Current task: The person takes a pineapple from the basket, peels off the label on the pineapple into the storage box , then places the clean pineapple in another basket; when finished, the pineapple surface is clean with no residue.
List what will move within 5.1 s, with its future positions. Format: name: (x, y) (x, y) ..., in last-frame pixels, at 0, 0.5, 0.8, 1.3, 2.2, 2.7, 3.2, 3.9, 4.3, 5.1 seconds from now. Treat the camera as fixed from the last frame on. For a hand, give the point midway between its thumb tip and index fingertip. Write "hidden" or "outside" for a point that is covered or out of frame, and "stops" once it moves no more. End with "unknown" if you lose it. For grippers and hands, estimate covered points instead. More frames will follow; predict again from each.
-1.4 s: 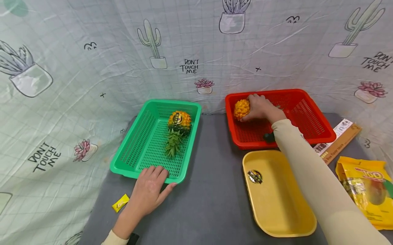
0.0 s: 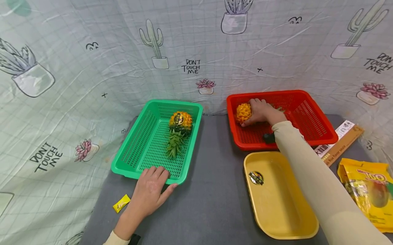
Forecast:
right hand: (246, 115) (247, 114) (247, 115) (244, 112) (229, 109) (213, 110) (192, 114) (178, 122) (177, 124) (176, 128)

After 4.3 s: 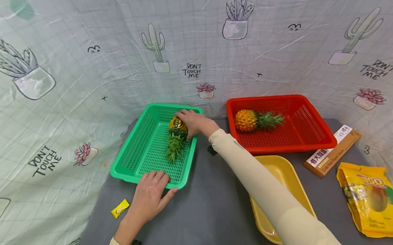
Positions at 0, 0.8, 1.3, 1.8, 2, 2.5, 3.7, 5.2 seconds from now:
yellow-green pineapple with leafy crown: (178, 131) (178, 133) (178, 132) (177, 133) (178, 133) (174, 126) (194, 131) (214, 186)
round black and gold label: (177, 123) hidden hidden (177, 127) (179, 127) (174, 119) (197, 124) (218, 178)
right hand: (178, 127) (176, 132) (178, 128) (176, 130) (177, 129) (174, 124) (194, 130) (215, 182)

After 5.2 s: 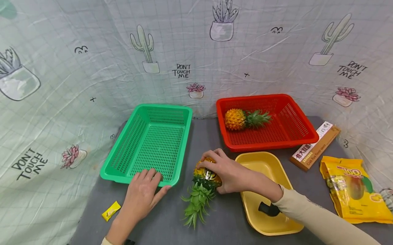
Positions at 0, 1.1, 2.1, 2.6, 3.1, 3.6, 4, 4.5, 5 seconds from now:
left hand: (162, 188) (166, 185) (197, 202) (199, 199) stops
right hand: (206, 179) (204, 187) (203, 188) (204, 189) (203, 190) (203, 189) (204, 183) (204, 177) (205, 180)

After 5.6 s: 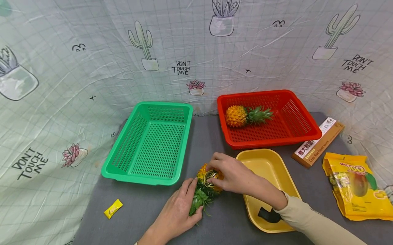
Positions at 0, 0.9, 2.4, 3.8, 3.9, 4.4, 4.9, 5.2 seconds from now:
round black and gold label: (212, 178) (211, 179) (214, 177) (253, 178) (254, 182) (254, 191) stops
right hand: (206, 179) (207, 178) (212, 172) (252, 172) (251, 176) (251, 187) stops

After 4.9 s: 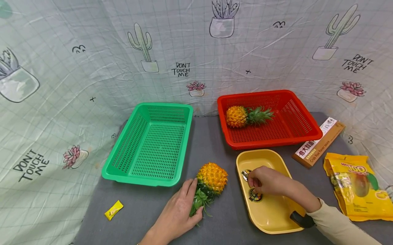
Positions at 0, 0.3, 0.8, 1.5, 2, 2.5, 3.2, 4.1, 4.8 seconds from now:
right hand: (253, 190) (253, 190) (252, 190) (241, 176) (224, 171) (210, 174) (204, 185) stops

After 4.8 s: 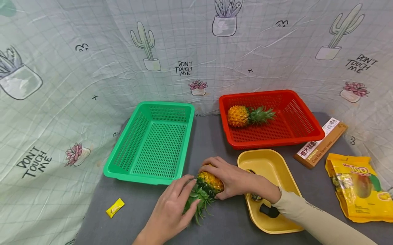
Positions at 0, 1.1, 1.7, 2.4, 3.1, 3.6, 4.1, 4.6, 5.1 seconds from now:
yellow-green pineapple with leafy crown: (208, 187) (207, 187) (207, 188) (209, 183) (230, 147) (256, 124) (269, 116) (273, 119) (271, 124)
left hand: (197, 192) (165, 184) stops
right hand: (205, 186) (205, 188) (207, 186) (208, 179) (230, 147) (256, 124) (268, 117) (272, 120) (271, 126)

